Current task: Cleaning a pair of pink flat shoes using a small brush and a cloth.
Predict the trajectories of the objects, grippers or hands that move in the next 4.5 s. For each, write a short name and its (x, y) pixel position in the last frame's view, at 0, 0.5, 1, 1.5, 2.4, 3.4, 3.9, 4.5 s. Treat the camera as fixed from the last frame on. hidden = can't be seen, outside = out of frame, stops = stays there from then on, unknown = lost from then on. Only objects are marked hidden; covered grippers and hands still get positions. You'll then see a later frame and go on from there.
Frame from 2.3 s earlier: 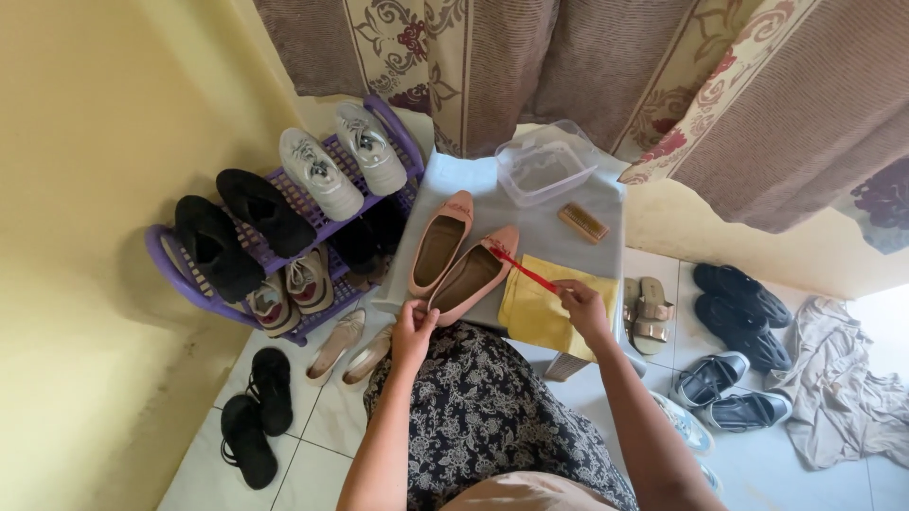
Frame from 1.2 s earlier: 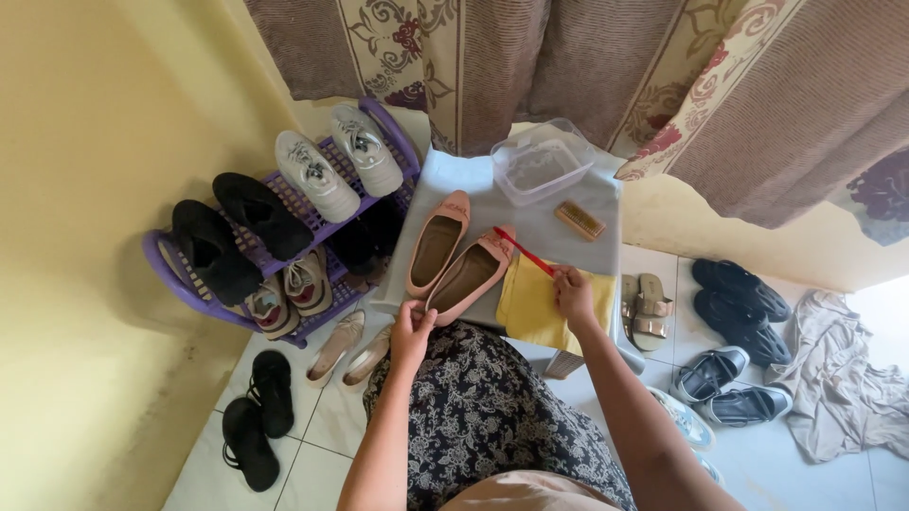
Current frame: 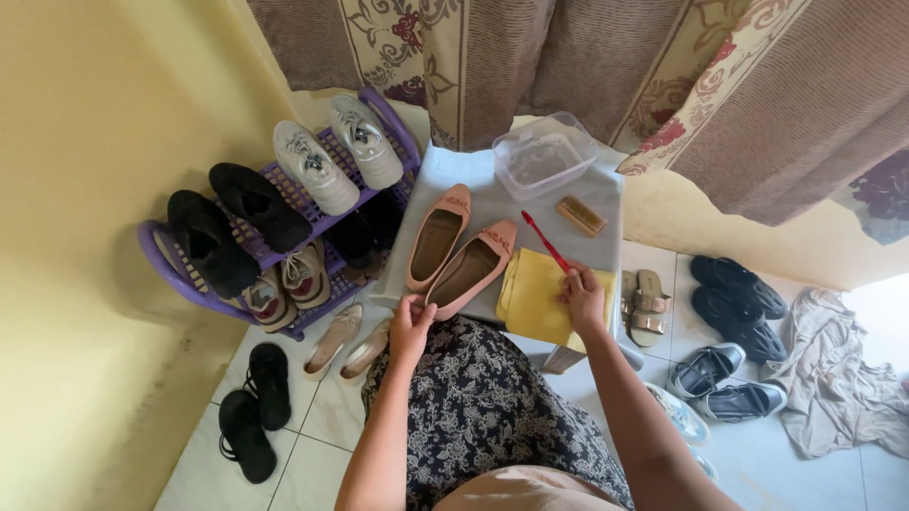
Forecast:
red toothbrush: (548, 246) (539, 250) (539, 252) (537, 258) (540, 246) (530, 256) (535, 254) (540, 245)

